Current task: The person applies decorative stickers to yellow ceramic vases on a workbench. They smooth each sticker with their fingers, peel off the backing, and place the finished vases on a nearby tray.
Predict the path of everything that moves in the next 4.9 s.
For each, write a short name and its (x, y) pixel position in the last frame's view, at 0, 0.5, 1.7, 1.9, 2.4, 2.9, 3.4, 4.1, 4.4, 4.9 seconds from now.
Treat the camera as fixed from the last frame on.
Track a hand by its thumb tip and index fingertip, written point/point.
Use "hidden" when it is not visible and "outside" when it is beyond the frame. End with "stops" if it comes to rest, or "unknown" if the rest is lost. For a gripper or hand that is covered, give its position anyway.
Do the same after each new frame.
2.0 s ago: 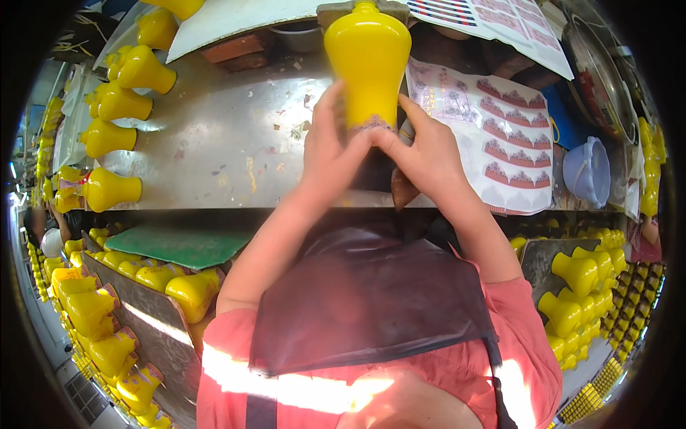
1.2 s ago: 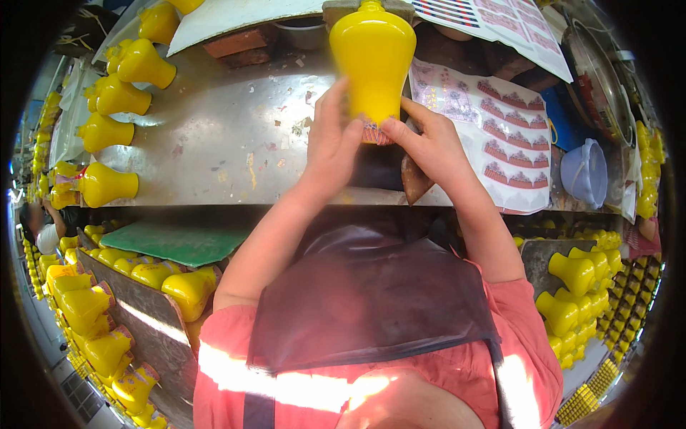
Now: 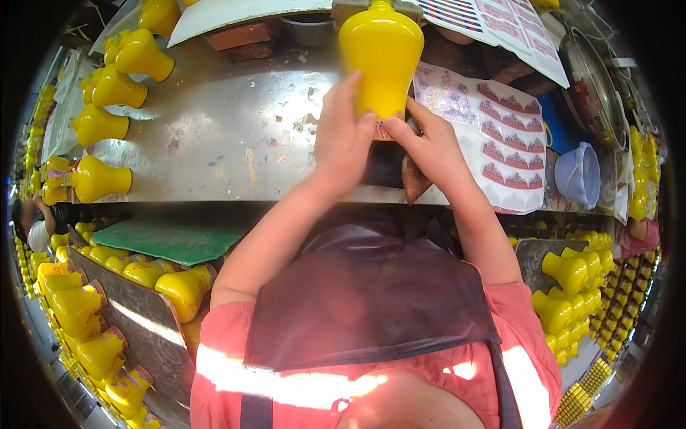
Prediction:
brown flat scraper: (416, 179) (421, 180) (418, 179) (438, 127) (375, 98) (416, 104) (398, 112) (424, 119) (415, 145) (416, 145)
left hand: (364, 116)/(353, 72) (373, 128)/(352, 78) (388, 131)/(352, 73) (392, 136)/(351, 71) (391, 137)/(351, 76) (382, 138)/(351, 80) (381, 134)/(347, 76) (386, 139)/(379, 85) (375, 136)/(366, 80) (377, 135)/(358, 70)
right hand: (389, 120)/(391, 100) (393, 124)/(391, 96) (398, 114)/(395, 95) (425, 98)/(414, 92) (390, 123)/(379, 108) (418, 120)/(417, 97) (404, 116)/(414, 90) (417, 119)/(424, 97) (416, 131)/(422, 119) (418, 128)/(423, 112)

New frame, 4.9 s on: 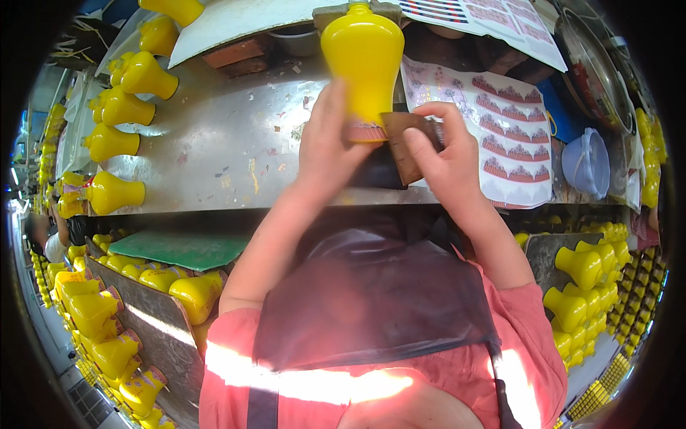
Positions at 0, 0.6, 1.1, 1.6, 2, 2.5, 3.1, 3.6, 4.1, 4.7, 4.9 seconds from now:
brown flat scraper: (406, 145) (385, 119) (398, 158) (409, 152) (408, 152) (376, 126) (364, 115) (352, 125) (394, 147) (398, 154) (402, 157)
left hand: (371, 138)/(344, 76) (372, 135)/(350, 76) (368, 131)/(359, 75) (366, 135)/(356, 81) (366, 134)/(348, 74) (370, 140)/(337, 79) (376, 137)/(336, 78) (382, 146)/(348, 80) (375, 132)/(356, 73) stops
right hand: (407, 127)/(412, 112) (386, 121)/(389, 100) (403, 140)/(409, 127) (411, 135)/(414, 123) (408, 135)/(411, 120) (399, 121)/(390, 98) (381, 114)/(374, 96) (373, 118)/(366, 103) (395, 135)/(405, 117) (403, 136)/(406, 123) (408, 139)/(410, 125)

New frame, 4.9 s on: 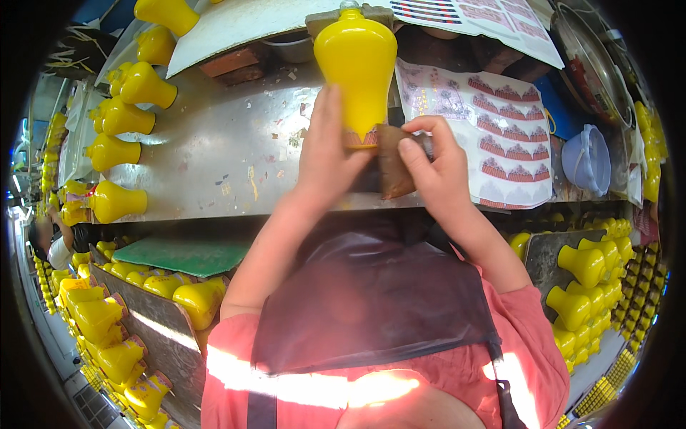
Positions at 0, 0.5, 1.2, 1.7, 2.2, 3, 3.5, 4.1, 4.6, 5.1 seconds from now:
brown flat scraper: (398, 161) (388, 165) (383, 138) (372, 99) (382, 96) (405, 113) (382, 148) (388, 144) (405, 101) (415, 92)
left hand: (365, 141)/(345, 80) (370, 141)/(333, 80) (372, 144)/(330, 77) (374, 142)/(339, 75) (368, 150)/(325, 79) (362, 148)/(322, 81) (369, 144)/(336, 89) (366, 145)/(331, 86) (372, 121)/(337, 75) (339, 98)/(324, 66)
right hand: (404, 143)/(406, 129) (393, 150)/(397, 137) (394, 132)/(390, 120) (377, 108)/(369, 94) (390, 98)/(387, 84) (402, 135)/(408, 118) (392, 154)/(389, 142) (391, 147)/(383, 128) (400, 107)/(409, 89) (361, 180)/(343, 165)

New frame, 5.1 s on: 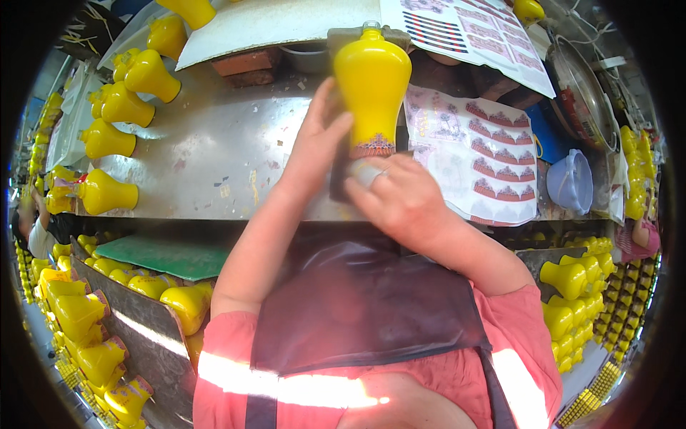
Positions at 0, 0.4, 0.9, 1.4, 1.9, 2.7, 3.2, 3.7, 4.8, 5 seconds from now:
yellow ceramic vase: (372, 90) (373, 86) (365, 96) (360, 101) (367, 97) (373, 97) stops
brown flat scraper: (422, 113) (430, 108) (440, 101) (509, 101) (506, 108) (438, 123) (427, 126) (417, 128) (409, 176) (411, 178)
calligraphy label sticker: hidden hidden (539, 56) (529, 56) (503, 45) (370, 22) (372, 65) (376, 70) (383, 84) (381, 85)
left hand: (350, 112)/(336, 79) (357, 78)/(337, 51) (361, 102)/(324, 69) (358, 113)/(341, 85) (362, 109)/(322, 67) (377, 95)/(339, 64) (391, 76)/(353, 40) (386, 116)/(331, 71) (370, 110)/(333, 77) (370, 119)/(331, 80)
right hand: (369, 191)/(355, 175) (348, 184)/(344, 176) (446, 106)/(447, 91) (513, 70)/(506, 65) (506, 84)/(503, 72) (419, 67)/(404, 52) (388, 150)/(383, 122) (388, 78)/(375, 50) (389, 114)/(415, 77) (389, 118)/(415, 79)

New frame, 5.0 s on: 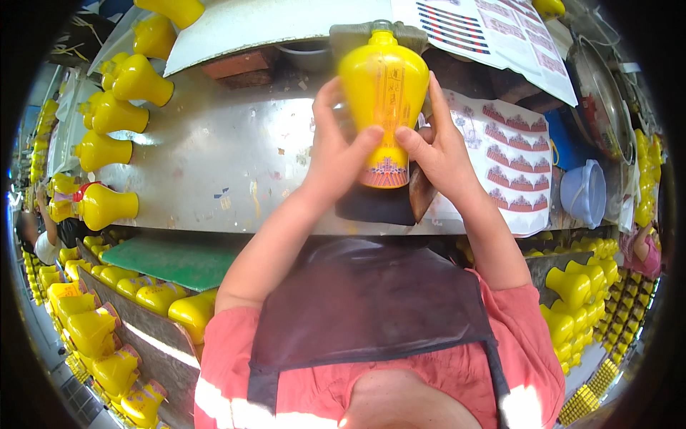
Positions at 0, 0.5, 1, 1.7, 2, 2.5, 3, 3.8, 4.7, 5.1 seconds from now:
brown flat scraper: (421, 193) (428, 158) (431, 156) (420, 192) (422, 193) (423, 193) (425, 192) (424, 150) (462, 74) (398, 124)
left hand: (379, 130)/(335, 81) (394, 114)/(374, 55) (387, 112)/(356, 51) (377, 130)/(337, 77) (379, 133)/(339, 76) (376, 132)/(338, 76) (389, 136)/(335, 77) (399, 122)/(376, 57) (401, 132)/(351, 53) (362, 116)/(330, 69)
right hand: (400, 128)/(429, 80) (403, 97)/(391, 53) (404, 98)/(392, 50) (400, 131)/(431, 77) (400, 132)/(432, 78) (401, 134)/(430, 77) (406, 125)/(423, 78) (399, 77)/(408, 54) (473, 30)/(454, 30) (418, 143)/(403, 134)

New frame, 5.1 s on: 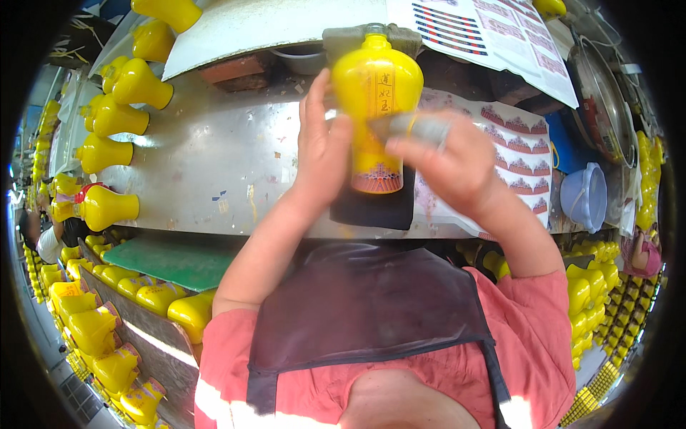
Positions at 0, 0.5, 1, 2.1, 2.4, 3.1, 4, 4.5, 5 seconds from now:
brown flat scraper: (390, 129) (421, 188) (427, 189) (422, 171) (420, 163) (410, 162) stops
left hand: (356, 120)/(324, 73) (357, 135)/(330, 86) (350, 130)/(329, 88) (343, 120)/(334, 86) (376, 75)/(355, 44) (364, 60)/(366, 50) (365, 73)/(359, 51) (370, 88)/(358, 50) (361, 72)/(355, 44)
right hand: (411, 148)/(395, 140) (400, 128)/(400, 103) (403, 139)/(400, 107) (378, 188)/(349, 180) (417, 99)/(404, 78) (385, 107)/(390, 58) (390, 107)/(394, 58) stops

